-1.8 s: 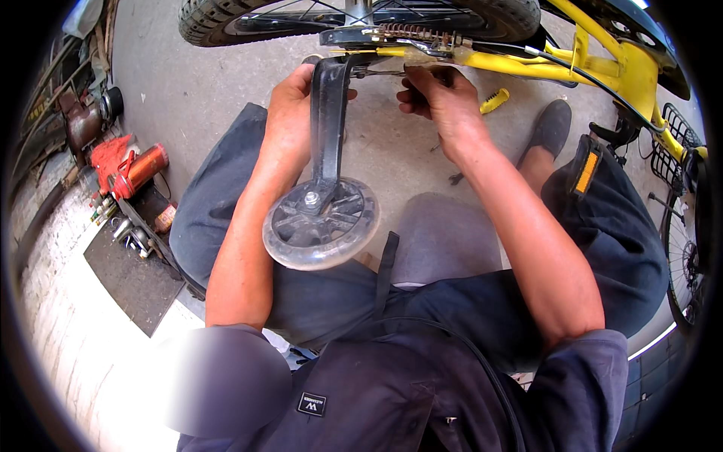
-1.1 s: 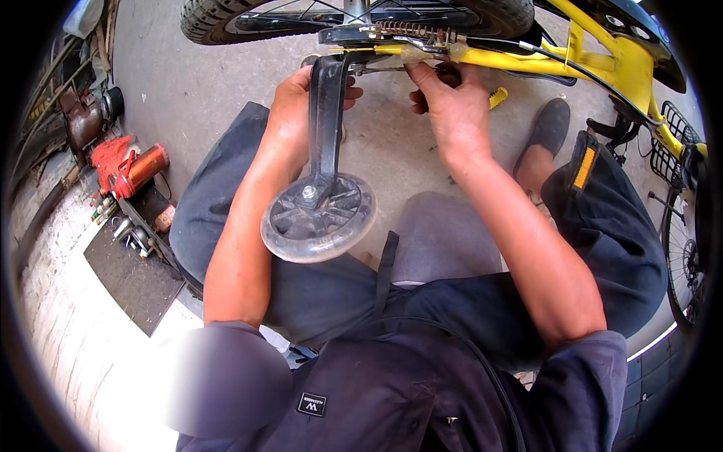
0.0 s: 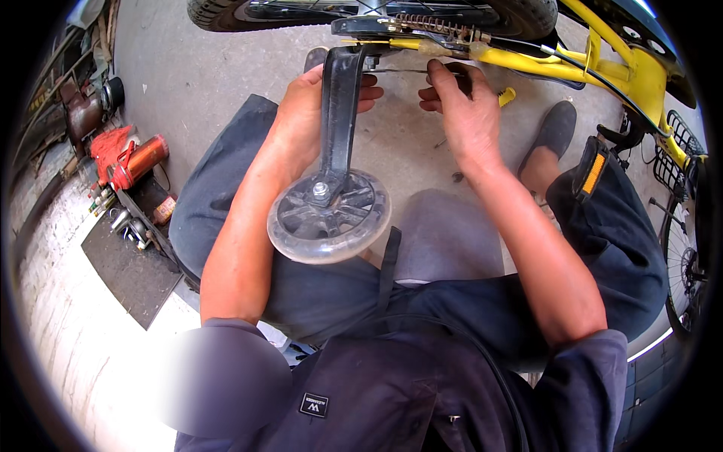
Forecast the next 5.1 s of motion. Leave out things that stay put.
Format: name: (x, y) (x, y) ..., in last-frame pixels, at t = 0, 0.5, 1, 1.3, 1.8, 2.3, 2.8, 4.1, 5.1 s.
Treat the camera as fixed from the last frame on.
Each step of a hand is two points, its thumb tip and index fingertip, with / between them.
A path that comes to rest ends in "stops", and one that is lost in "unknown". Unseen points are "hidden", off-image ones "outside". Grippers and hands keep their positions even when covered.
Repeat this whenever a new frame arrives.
flat silver multi-hole wrench: (404, 71) (403, 66) (399, 65) (399, 64) (403, 64) (401, 68) (400, 66) (388, 65) (394, 66)
left hand: (342, 62)/(364, 71) (347, 66)/(354, 71) (355, 97)/(347, 75) (356, 97)/(345, 77) (362, 94)/(353, 72) (345, 64)/(358, 67) (346, 61)/(355, 64) (351, 90)/(340, 75) (343, 66)/(347, 71)
right hand: (433, 62)/(435, 69) (426, 61)/(419, 61) (420, 61)/(407, 63) (414, 60)/(402, 62) (422, 61)/(415, 62) (423, 61)/(435, 70) (426, 63)/(427, 64) (398, 55)/(379, 62) (415, 58)/(412, 67)

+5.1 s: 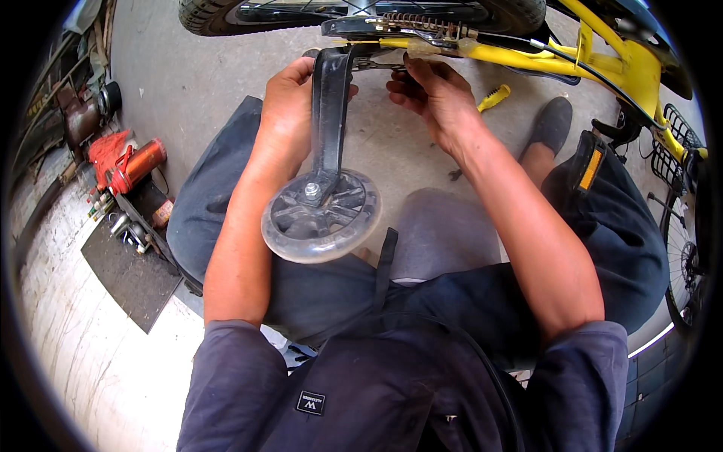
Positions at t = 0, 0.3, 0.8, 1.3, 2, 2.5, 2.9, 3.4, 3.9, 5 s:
left hand: (336, 67)/(341, 72) (334, 61)/(341, 68) (333, 62)/(343, 66) (335, 62)/(345, 66) (339, 80)/(334, 69) (344, 84)/(338, 68) (339, 68)/(345, 71) (340, 68)/(344, 72) (340, 83)/(337, 72) (231, 112)/(242, 83)
right hand: (408, 57)/(406, 66) (413, 58)/(418, 67) (404, 57)/(433, 60) (417, 59)/(419, 62) (393, 59)/(382, 65) (403, 58)/(399, 61) (406, 53)/(403, 50) (401, 51)/(396, 50) (403, 61)/(399, 62) (415, 60)/(412, 71)

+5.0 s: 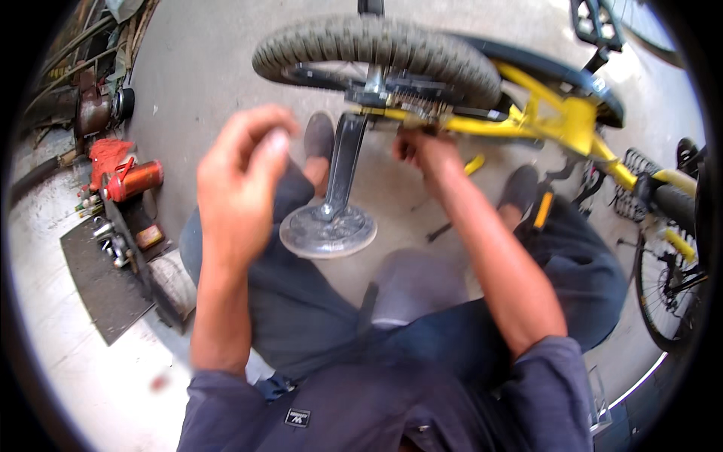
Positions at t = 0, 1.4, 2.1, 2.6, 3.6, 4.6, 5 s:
black open-ended spanner: (436, 229) (436, 229) (446, 231) (445, 220) (403, 146) (393, 131) (394, 136)
left hand: (280, 138)/(288, 121) (309, 44)/(317, 30) (250, 74)/(282, 36) (255, 65)/(284, 33) outside/(356, 4) outside/(351, 7) outside/(347, 9)
right hand: (404, 130)/(401, 139) (427, 200)/(435, 205) (447, 229)/(447, 238) (444, 215)/(451, 221) (412, 148)/(408, 136) (396, 134)/(387, 121) (405, 142)/(404, 139)

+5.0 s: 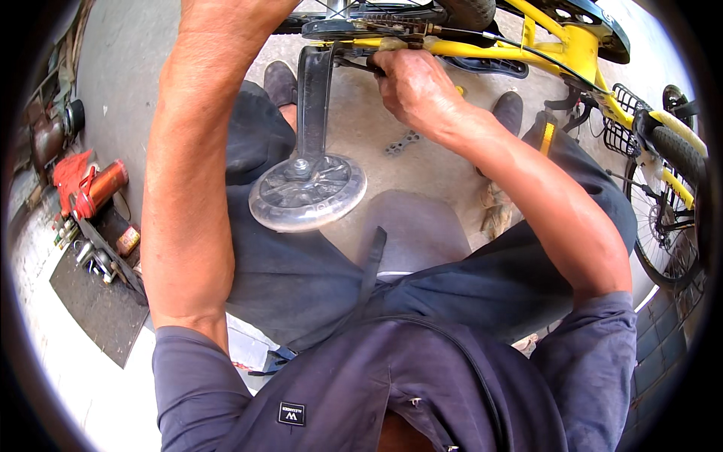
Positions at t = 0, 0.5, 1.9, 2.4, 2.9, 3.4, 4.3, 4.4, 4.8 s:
black open-ended spanner: (371, 69) (370, 74) (390, 71) (385, 68) (385, 66) (379, 79) (386, 66) stops
right hand: (383, 76)/(380, 73) (378, 88)/(389, 102) (431, 85)/(425, 75) (413, 80)/(412, 71) (409, 75)/(412, 73) (407, 101)/(407, 94) (409, 78)/(406, 65) stops

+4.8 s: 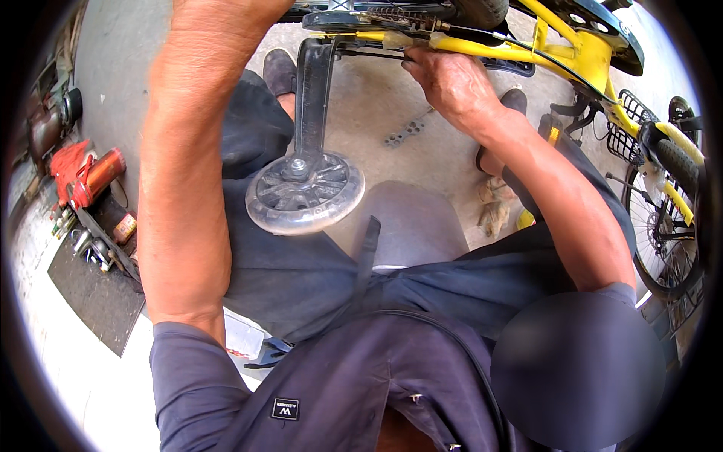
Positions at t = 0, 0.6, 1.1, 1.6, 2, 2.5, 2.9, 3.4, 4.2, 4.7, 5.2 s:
black open-ended spanner: (387, 56) (369, 71) (385, 66) (384, 61) (384, 62) (364, 68) (381, 64) (384, 63) (384, 61) (386, 72) (390, 62)
right hand: (409, 68)/(410, 56) (399, 100)/(402, 92) (405, 81)/(404, 66) (408, 73)/(408, 59) (406, 75)/(414, 70) (390, 91)/(393, 82) (399, 72)/(398, 63) (406, 71)/(402, 60) (402, 66)/(402, 61) (396, 85)/(404, 83) (412, 67)/(407, 64)

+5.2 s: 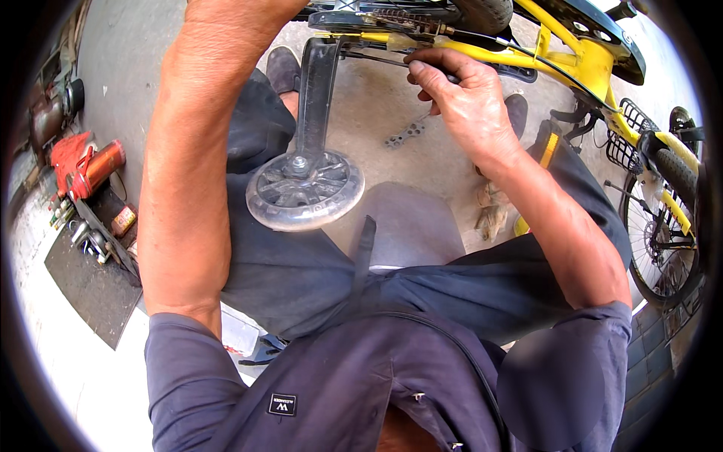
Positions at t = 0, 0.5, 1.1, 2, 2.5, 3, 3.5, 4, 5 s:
yellow child's bicycle with training wheels: (460, 49) (455, 44) (458, 46) (452, 47) (436, 45) (433, 46) (432, 46) (439, 51) (453, 47)
right hand: (415, 69)/(410, 66) (414, 71)/(422, 72) (398, 75)/(407, 81) (418, 81)/(415, 79) (421, 71)/(416, 70) (418, 68)/(415, 69) (410, 74)/(412, 84) (399, 87)/(408, 93) (421, 74)/(416, 77)

